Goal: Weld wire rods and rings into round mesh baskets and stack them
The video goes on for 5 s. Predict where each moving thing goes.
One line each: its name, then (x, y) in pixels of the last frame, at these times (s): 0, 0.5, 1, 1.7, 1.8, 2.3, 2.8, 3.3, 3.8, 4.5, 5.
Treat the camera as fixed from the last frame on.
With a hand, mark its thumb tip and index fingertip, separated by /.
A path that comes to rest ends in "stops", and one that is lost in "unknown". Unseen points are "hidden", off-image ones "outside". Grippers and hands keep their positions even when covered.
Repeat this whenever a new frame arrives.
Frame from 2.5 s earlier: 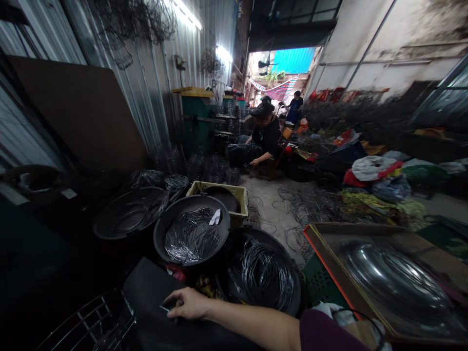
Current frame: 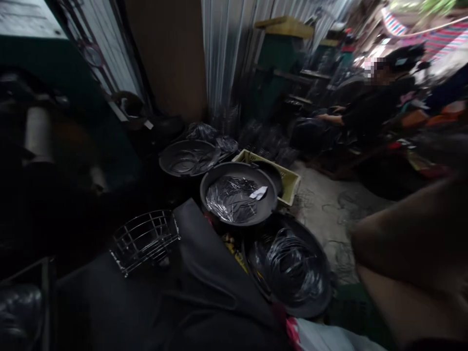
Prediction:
round wire mesh basket: (145, 241) (145, 241) (145, 241) (129, 240) (124, 239) (95, 218) (88, 215) (84, 210) (86, 208) (86, 207) (90, 213)
short wire rod: hidden hidden (186, 239) (135, 246) (130, 246) (98, 224) (93, 222) (87, 212) (97, 209) (87, 203) hidden

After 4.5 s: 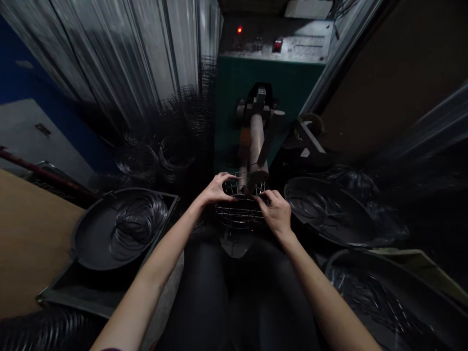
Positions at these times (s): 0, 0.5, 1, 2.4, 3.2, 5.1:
round wire mesh basket: (243, 200) (247, 212) (253, 228) (249, 213) (245, 206) (249, 214)
short wire rod: hidden hidden (309, 274) (249, 212) (252, 200) hidden
right hand: (257, 193)/(261, 197) (305, 262)/(295, 260) (303, 288)/(298, 269) (256, 220)/(249, 212) (261, 203)/(261, 203) (363, 331)/(373, 343)

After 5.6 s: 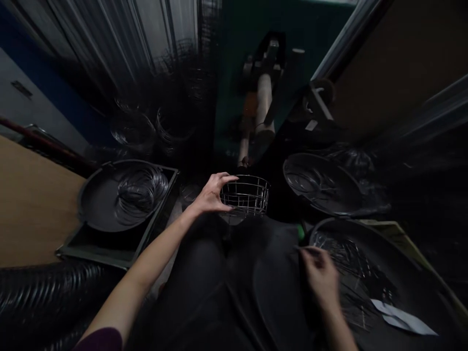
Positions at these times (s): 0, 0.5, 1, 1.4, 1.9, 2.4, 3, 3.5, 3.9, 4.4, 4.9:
round wire mesh basket: (244, 196) (247, 201) (245, 189) (245, 189) (247, 183) (244, 183) (242, 177) (243, 171) (231, 181) (243, 188) (245, 189)
short wire rod: (308, 249) (248, 204) (246, 194) (245, 193) (245, 184) (246, 178) (248, 171) hidden hidden hidden hidden
left hand: (233, 209)/(236, 180) (234, 213)/(244, 191) (233, 202)/(240, 179) (233, 202)/(240, 178) (234, 194)/(242, 171) (235, 189)/(241, 166) (237, 176)/(239, 155) (224, 182)/(215, 152) (221, 187)/(212, 156) (236, 199)/(237, 178) (237, 198)/(242, 180)
right hand: (305, 254)/(308, 254) (249, 209)/(248, 204) (250, 203)/(247, 194) (251, 201)/(246, 194) (251, 192)/(247, 186) (251, 186)/(248, 180) (258, 172)/(256, 173) (289, 212)/(278, 214) (267, 226)/(266, 214) (242, 203)/(239, 188) (247, 201)/(241, 190)

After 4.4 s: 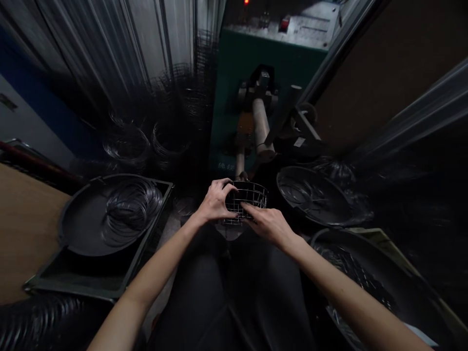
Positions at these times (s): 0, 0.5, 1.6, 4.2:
round wire mesh basket: (244, 203) (246, 204) (244, 196) (239, 185)
left hand: (237, 214)/(237, 193) (238, 213)/(242, 194) (240, 206)/(240, 179) (225, 197)/(217, 166)
right hand: (244, 218)/(240, 203) (249, 215)/(242, 205) (251, 202)/(245, 193) unknown

